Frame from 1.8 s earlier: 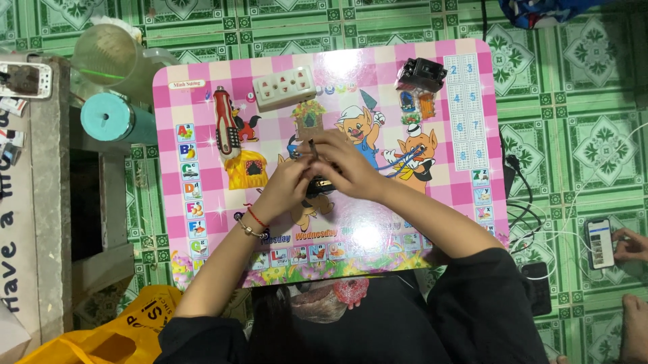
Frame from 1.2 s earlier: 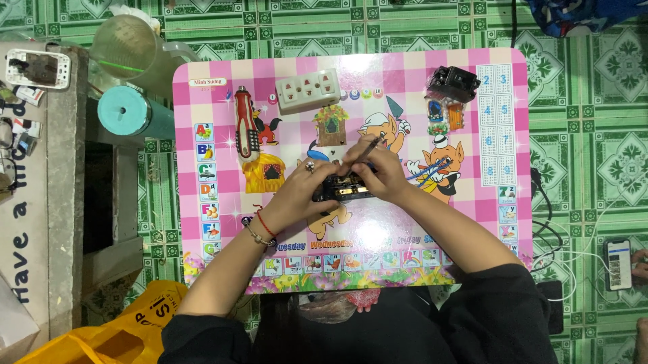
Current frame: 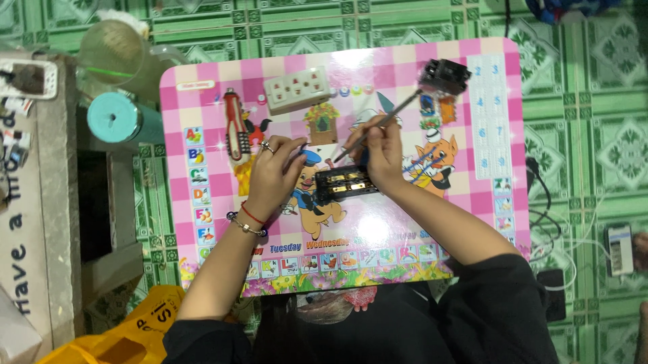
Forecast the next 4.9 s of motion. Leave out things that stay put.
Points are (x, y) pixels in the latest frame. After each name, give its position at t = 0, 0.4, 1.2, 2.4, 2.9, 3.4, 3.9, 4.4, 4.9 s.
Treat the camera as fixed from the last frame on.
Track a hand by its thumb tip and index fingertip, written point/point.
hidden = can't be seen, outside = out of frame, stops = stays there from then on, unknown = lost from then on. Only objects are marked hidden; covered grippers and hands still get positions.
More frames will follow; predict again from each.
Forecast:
long metal screwdriver shaft: (378, 125) (315, 96) (371, 140) (396, 144) (380, 164) (378, 170) (395, 155) (391, 164) (388, 161)
left hand: (304, 156)/(305, 143) (275, 138)/(269, 131) (320, 173)/(323, 167) (342, 202)/(346, 173) (340, 199)/(341, 168) (339, 200)/(341, 170) (344, 199)/(342, 172) (336, 185)/(336, 179) (342, 198)/(345, 171)
right hand: (376, 127)/(368, 124) (309, 101)/(301, 102) (371, 141)/(367, 140) (389, 145)/(389, 145) (366, 165)/(371, 167) (360, 168)/(367, 170) (386, 156)/(386, 157) (381, 163)/(383, 163) (369, 161)/(377, 165)

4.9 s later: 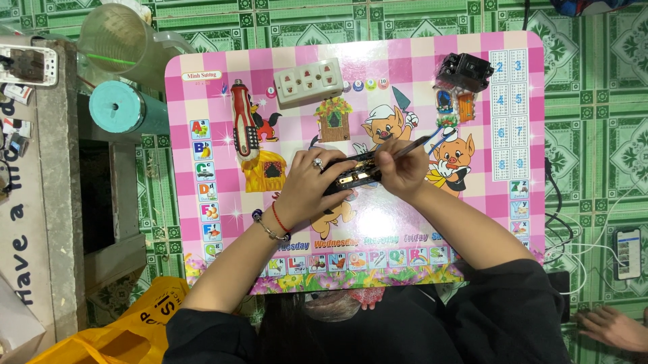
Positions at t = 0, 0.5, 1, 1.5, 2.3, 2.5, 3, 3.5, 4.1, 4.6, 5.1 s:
black socket base with brass contacts and blue wires: (351, 174) (352, 175) (352, 173) (356, 167) (358, 169) (358, 170) (359, 170) (361, 166) stops
long metal screwdriver shaft: (401, 153) (393, 157) (371, 140) (396, 149) (409, 157) (403, 155) (402, 162) (398, 143) (401, 145) (400, 154) (403, 155)
left hand: (351, 190)/(355, 163) (351, 189)/(355, 163) (349, 187)/(354, 162) (355, 184)/(357, 157) (352, 188)/(360, 160) (352, 188)/(360, 160) (352, 188)/(360, 161) (355, 183)/(342, 139) (357, 182)/(343, 139) (336, 158)/(335, 158) (341, 161)/(338, 156)
right hand: (381, 152)/(389, 156) (371, 155)/(379, 159) (364, 150)/(363, 148) (378, 155)/(375, 144) (384, 162)/(389, 158) (388, 160)/(383, 153) (380, 162)/(387, 163) (394, 141)/(388, 139) (400, 142)/(392, 139) (403, 151)/(394, 151) (405, 150)/(397, 151)

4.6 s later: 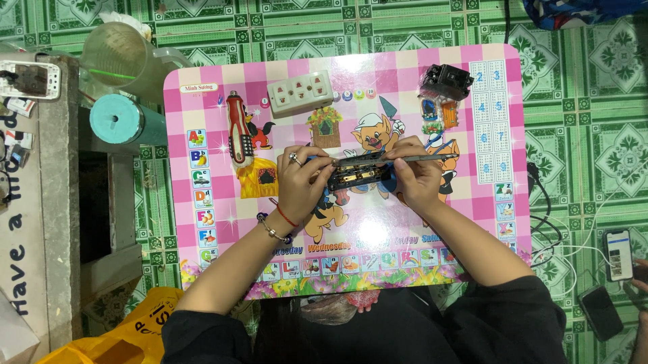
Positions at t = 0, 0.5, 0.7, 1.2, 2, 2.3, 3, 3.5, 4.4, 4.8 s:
long metal screwdriver shaft: (394, 160) (397, 160) (398, 159) (398, 163) (398, 169) (403, 164) (419, 159) (396, 159) (378, 172) (380, 169)
left hand: (333, 164)/(332, 164) (337, 167)/(335, 162) (337, 167)/(336, 163) (337, 168)/(336, 166) (340, 171)/(340, 166) (343, 176)/(344, 167) (352, 194)/(346, 154) (350, 196)/(349, 170) stops
right hand: (397, 157)/(389, 157) (399, 155)/(391, 156) (401, 155)/(392, 157) (398, 160)/(391, 161) (393, 166)/(388, 166) (384, 171)/(376, 165) (389, 168)/(382, 170) (368, 172)/(369, 171) (351, 180)/(356, 174) (362, 177)/(354, 169)

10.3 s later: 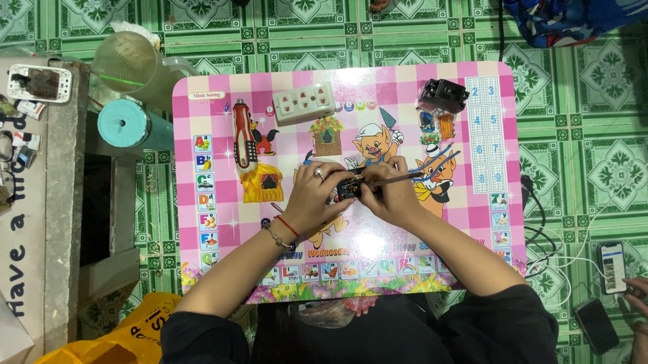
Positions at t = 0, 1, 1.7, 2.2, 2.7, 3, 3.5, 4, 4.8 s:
long metal screwdriver shaft: (393, 180) (414, 171) (408, 160) (413, 162) (406, 166) (404, 171) (411, 171) (407, 176) (425, 181)
left hand: (351, 200)/(352, 176) (352, 192)/(351, 187) (332, 170)/(334, 164) (353, 194)/(351, 167) (351, 203)/(354, 177) stops
right hand: (360, 185)/(362, 176) (375, 176)/(381, 170) (380, 171)/(383, 171) (378, 173)/(387, 174) (375, 179)/(384, 179) (377, 182)/(383, 181) (378, 181)/(384, 178) (380, 185)/(382, 176) (387, 179)/(391, 174)

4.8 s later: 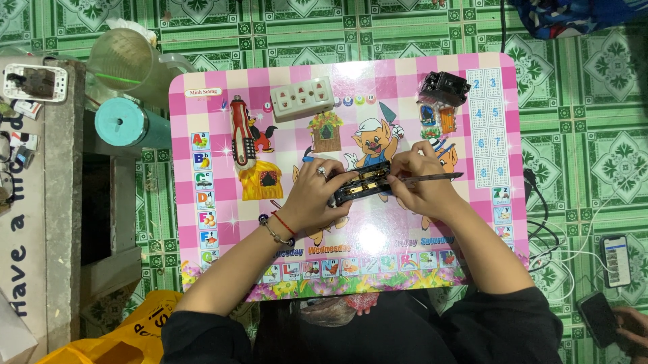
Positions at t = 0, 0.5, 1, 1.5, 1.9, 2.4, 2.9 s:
long metal screwdriver shaft: (426, 177) (419, 175) (406, 168) (417, 177) (421, 178) (440, 171) (418, 175)
left hand: (348, 201)/(354, 176) (348, 201)/(354, 176) (348, 201)/(355, 176) (348, 201)/(355, 175) (348, 201)/(354, 175) (358, 204)/(358, 179) (348, 185)/(346, 181)
right hand: (388, 176)/(392, 170) (385, 176)/(389, 171) (385, 180)/(384, 175) (387, 189)/(382, 177) (388, 182)/(389, 172) (387, 180)/(395, 172) (381, 177)/(385, 174)

